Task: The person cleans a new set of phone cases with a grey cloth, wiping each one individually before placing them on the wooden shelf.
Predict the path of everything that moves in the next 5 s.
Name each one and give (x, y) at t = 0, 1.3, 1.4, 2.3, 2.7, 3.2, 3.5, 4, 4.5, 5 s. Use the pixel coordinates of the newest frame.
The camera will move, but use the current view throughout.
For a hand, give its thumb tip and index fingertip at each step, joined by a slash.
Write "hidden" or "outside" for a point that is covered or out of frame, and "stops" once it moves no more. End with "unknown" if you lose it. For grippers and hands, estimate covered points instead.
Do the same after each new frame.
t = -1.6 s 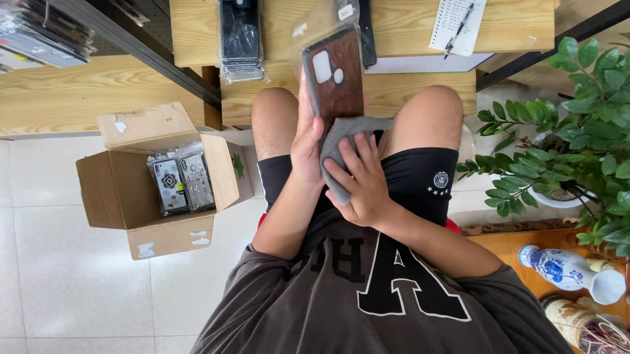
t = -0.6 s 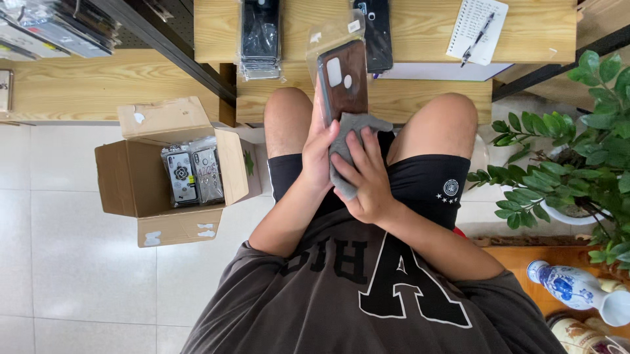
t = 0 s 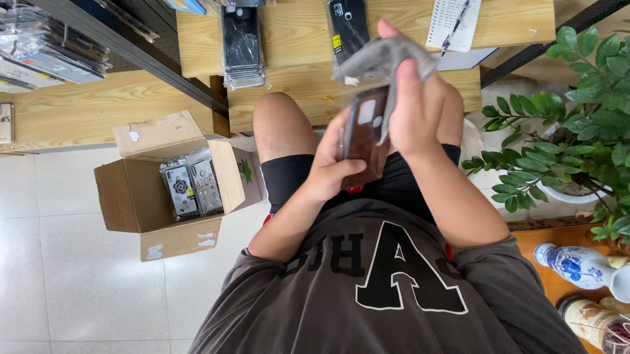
brown phone case in plastic sleeve: (366, 136) (296, 89) (305, 92) (318, 94) (313, 116) (334, 130) (347, 138) (351, 136) (348, 140) (331, 108)
grey cloth: (386, 67) (368, 108) (378, 88) (350, 148) (393, 128) (346, 118) (357, 124) (367, 124) (390, 103) (343, 132)
left hand: (363, 169)/(353, 113) (316, 121)/(279, 92) (323, 126)/(289, 103) (342, 122)/(317, 104) (316, 115)/(298, 74) (354, 142)/(359, 129) (356, 142)/(361, 147) (353, 144)/(365, 119) (338, 120)/(346, 91) (316, 116)/(333, 80)
right hand: (408, 71)/(387, 36) (364, 113)/(365, 93) (378, 96)/(374, 81) (356, 130)/(348, 127) (417, 136)/(419, 115) (324, 167)/(303, 144) (353, 136)/(345, 109) (381, 119)/(361, 102) (416, 113)/(407, 76) (329, 179)/(313, 157)

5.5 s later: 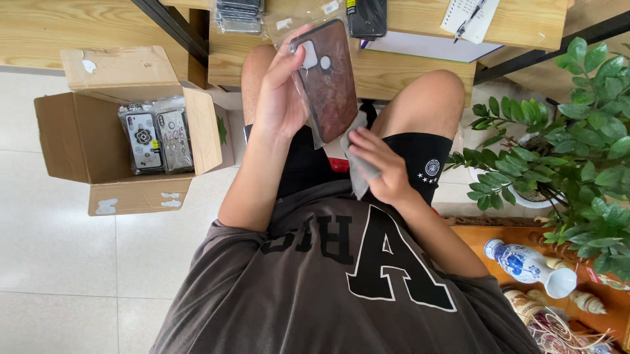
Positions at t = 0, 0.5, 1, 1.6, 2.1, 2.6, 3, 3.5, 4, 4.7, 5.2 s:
brown phone case in plastic sleeve: (326, 83) (344, 99) (372, 78) (375, 135) (328, 68) (351, 69) (377, 125) (356, 120) (364, 131) (362, 139) (353, 142)
grey cloth: (358, 165) (366, 149) (375, 103) (416, 51) (424, 89) (381, 68) (402, 59) (386, 73) (396, 91) (400, 93) (410, 86)
left hand: (304, 54)/(310, 32) (339, 77)/(323, 65) (336, 86)/(364, 56) (368, 139)/(377, 76) (318, 91)/(300, 27) (311, 106)/(349, 72) (367, 149)/(374, 88) (357, 139)/(364, 77) (355, 148)/(373, 87) (359, 154)/(365, 84) (348, 164)/(373, 90)
right hand: (357, 166)/(350, 152) (379, 150)/(367, 124) (353, 158)/(347, 123) (382, 93)/(387, 48) (438, 112)/(449, 70) (335, 132)/(330, 87) (420, 60)/(417, 14) (386, 133)/(379, 79) (407, 94)/(399, 50) (406, 98)/(392, 63) (393, 151)/(390, 98)

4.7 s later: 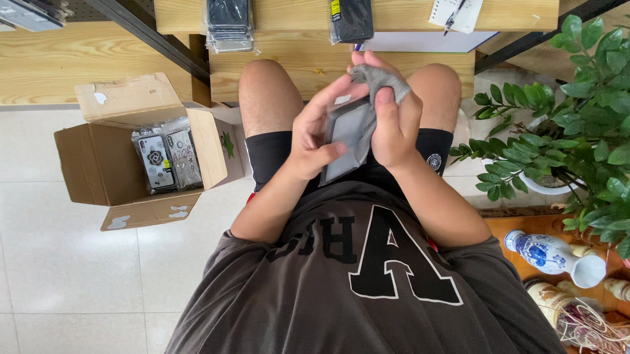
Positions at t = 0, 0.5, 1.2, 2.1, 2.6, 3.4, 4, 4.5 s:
brown phone case in plastic sleeve: (348, 138) (342, 141) (346, 139) (322, 117) (368, 126) (313, 100) (322, 88) (330, 140)
grey cloth: (379, 88) (383, 80) (400, 88) (356, 143) (383, 73) (372, 125) (351, 106) (356, 49)
left hand: (345, 152)/(345, 84) (340, 163)/(356, 89) (335, 149)/(348, 62) (315, 119)/(293, 51) (364, 151)/(381, 95) (304, 96)/(289, 66) (287, 86)/(317, 57) (320, 114)/(333, 78)
right hand: (384, 93)/(368, 61) (374, 145)/(364, 94) (422, 112)/(424, 58) (358, 141)/(359, 113) (407, 79)/(405, 31) (376, 119)/(370, 122) (351, 137)/(348, 113) (321, 120)/(317, 73)

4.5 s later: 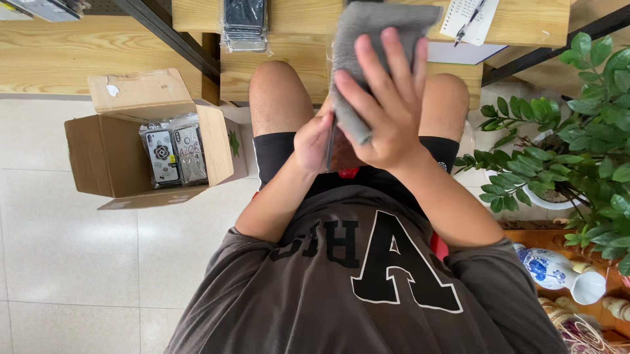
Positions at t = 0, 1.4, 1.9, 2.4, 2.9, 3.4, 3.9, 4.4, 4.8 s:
brown phone case in plastic sleeve: (340, 143) (349, 65) (375, 87) (362, 73) (380, 49) (373, 8) outside stops
black phone case in plastic sleeve: (244, 12) (244, 12) (244, 12) (244, 12) (244, 12) (244, 12) (244, 12) outside (266, 39)
grey cloth: (374, 54) (363, 144) (362, 169) (359, 148) (359, 143) (357, 144) (358, 140) stops
left hand: (331, 116)/(346, 82) (341, 93)/(337, 33) (351, 82)/(366, 49) (348, 64)/(355, 54) (361, 70)/(361, 40) outside (347, 16)/outside (262, 19)/outside (283, 90)/(248, 64)
right hand: (335, 122)/(334, 76) (376, 125)/(367, 122) (371, 130)/(367, 131) (370, 128)/(364, 126) (368, 129)/(358, 127) (363, 128)/(354, 126) (368, 125)/(360, 129) (368, 125)/(363, 134) (367, 120)/(371, 125)

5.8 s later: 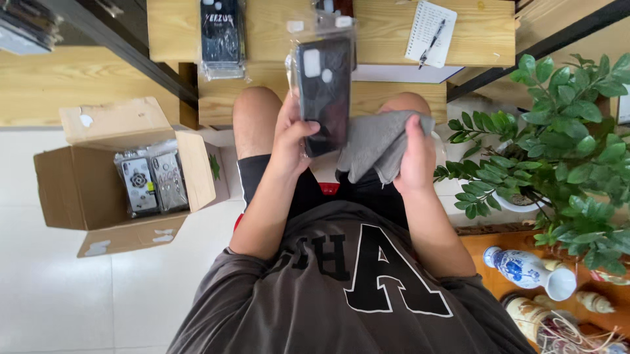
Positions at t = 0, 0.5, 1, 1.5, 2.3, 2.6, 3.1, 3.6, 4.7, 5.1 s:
black phone case in plastic sleeve: (324, 96) (333, 95) (309, 94) (338, 99) (329, 102) (345, 97) (348, 100) (346, 104) (341, 144) (328, 130)
grey cloth: (382, 143) (347, 99) (384, 123) (360, 97) (337, 149) (342, 127) (343, 137) (352, 138) (361, 137) (337, 143)
left hand: (319, 129)/(315, 96) (352, 154)/(348, 92) (314, 128)/(296, 69) (323, 131)/(342, 96) (288, 109)/(339, 95) (316, 130)/(329, 97) (297, 133)/(344, 114) (325, 133)/(318, 93) (340, 157)/(350, 106) (351, 151)/(347, 93)
right hand: (405, 109)/(393, 110) (332, 163)/(341, 100) (411, 90)/(406, 91) (341, 185)/(344, 102) (320, 192)/(312, 161) (332, 170)/(328, 129) (319, 180)/(316, 140) (339, 173)/(334, 142) (385, 138)/(378, 108) (349, 169)/(341, 136)

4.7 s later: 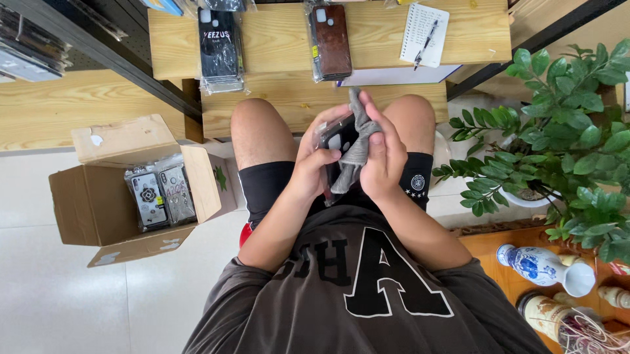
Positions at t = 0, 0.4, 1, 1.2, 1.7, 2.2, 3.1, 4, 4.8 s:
black phone case in plastic sleeve: (339, 148) (325, 135) (334, 162) (336, 150) (326, 148) (298, 133) (277, 108) (302, 136) (350, 110)
grey cloth: (356, 140) (332, 146) (342, 138) (358, 140) (367, 117) (332, 173) (385, 136) (347, 147) (348, 109)
left hand: (338, 160)/(345, 110) (348, 153)/(341, 98) (344, 168)/(343, 101) (330, 159)/(318, 92) (318, 148)/(284, 85) (282, 130)/(237, 80) (265, 122)/(289, 77) (324, 142)/(323, 119) (321, 140)/(352, 131)
right hand: (380, 139)/(371, 111) (345, 171)/(336, 140) (357, 128)/(350, 92) (378, 125)/(365, 95) (393, 119)/(372, 111) (338, 165)/(335, 167) (428, 133)/(392, 109) (350, 152)/(343, 138) (333, 156)/(325, 113)

